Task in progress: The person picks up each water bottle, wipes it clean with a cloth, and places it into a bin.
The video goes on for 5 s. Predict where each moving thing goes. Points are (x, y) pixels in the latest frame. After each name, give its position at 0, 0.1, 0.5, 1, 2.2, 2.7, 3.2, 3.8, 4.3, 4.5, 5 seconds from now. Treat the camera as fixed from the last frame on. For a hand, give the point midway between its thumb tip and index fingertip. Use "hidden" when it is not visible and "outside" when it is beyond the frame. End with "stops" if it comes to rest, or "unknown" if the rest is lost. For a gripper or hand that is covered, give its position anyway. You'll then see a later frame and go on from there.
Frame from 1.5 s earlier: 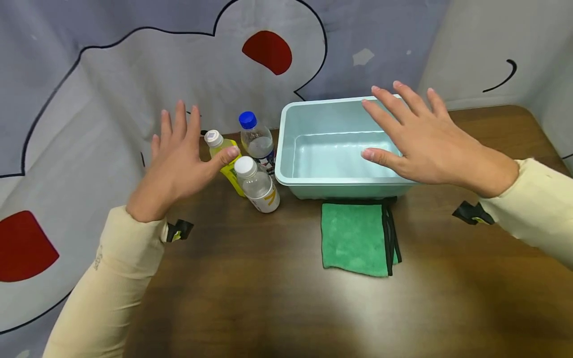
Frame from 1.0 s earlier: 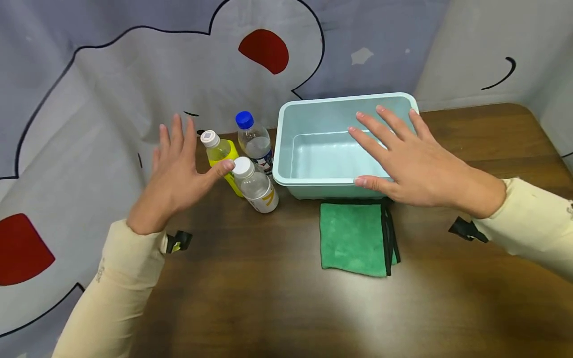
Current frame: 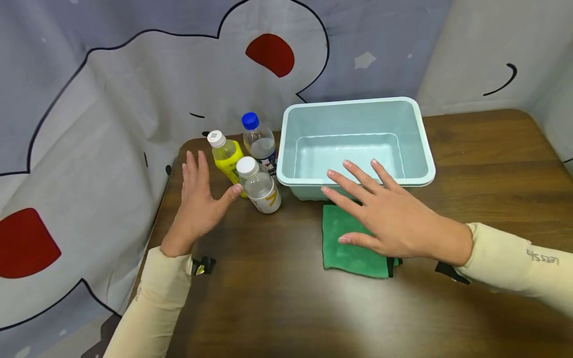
clear bottle with white cap: (260, 187) (260, 187) (260, 187) (260, 187) (257, 186) (258, 186) (262, 186) (269, 196) (277, 204) (283, 208) (315, 217)
green cloth with black trim: (353, 242) (353, 242) (353, 242) (353, 242) (353, 240) (353, 239) (355, 239) (352, 235) (353, 232) (354, 229) (356, 216)

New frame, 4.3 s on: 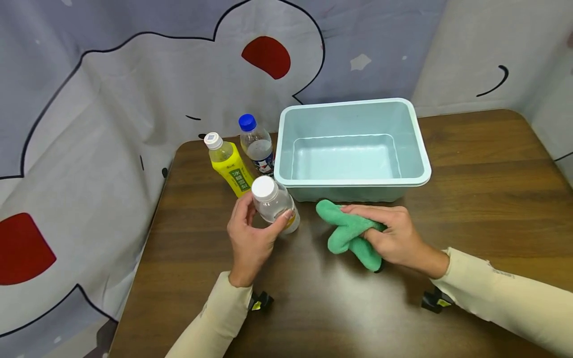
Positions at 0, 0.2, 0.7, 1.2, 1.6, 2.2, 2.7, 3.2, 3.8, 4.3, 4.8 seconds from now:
clear bottle with white cap: (275, 205) (281, 210) (312, 218) (328, 213) (332, 216) (336, 217) (336, 217) (339, 218) (336, 217) (336, 220) (339, 221)
green cloth with black trim: (351, 232) (351, 229) (354, 216) (361, 212) (363, 214) (366, 230) (370, 227) (372, 226) (373, 229) (373, 223) (372, 237)
left hand: (273, 201) (280, 205) (313, 215) (329, 211) (334, 212) (335, 214) (337, 215) (339, 216) (337, 213) (339, 219) (340, 222)
right hand: (350, 219) (350, 215) (349, 206) (353, 203) (358, 203) (362, 218) (366, 214) (363, 215) (362, 217) (363, 209) (371, 228)

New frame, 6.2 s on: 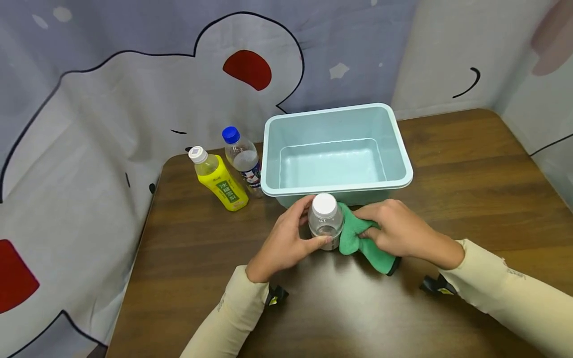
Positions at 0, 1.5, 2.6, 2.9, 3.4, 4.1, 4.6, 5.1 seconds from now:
green cloth with black trim: (362, 237) (357, 227) (363, 227) (357, 224) (358, 238) (355, 227) (361, 246) (366, 243)
left hand: (322, 216) (329, 223) (326, 223) (326, 221) (324, 221) (325, 220) (332, 226) (329, 226)
right hand: (354, 227) (352, 216) (360, 218) (355, 214) (367, 226) (351, 220) (365, 232) (366, 227)

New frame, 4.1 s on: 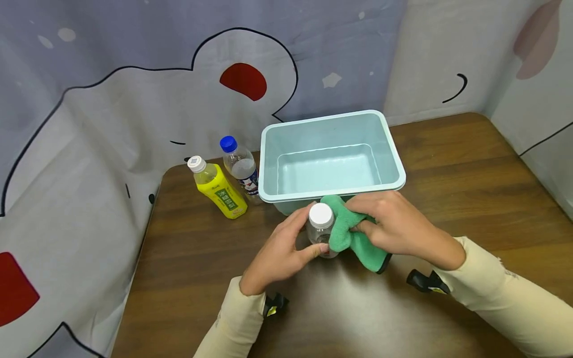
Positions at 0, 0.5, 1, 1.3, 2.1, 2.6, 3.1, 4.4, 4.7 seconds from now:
clear bottle with white cap: (321, 230) (324, 234) (323, 232) (320, 229) (315, 215) (312, 205) (309, 192) (300, 155) (299, 151)
green cloth with black trim: (351, 230) (357, 248) (363, 245) (365, 244) stops
left hand: (322, 223) (328, 229) (325, 229) (322, 227) (316, 213) (313, 201) (310, 188) (302, 151) (301, 146)
right hand: (346, 222) (361, 234) (362, 230) (363, 228) stops

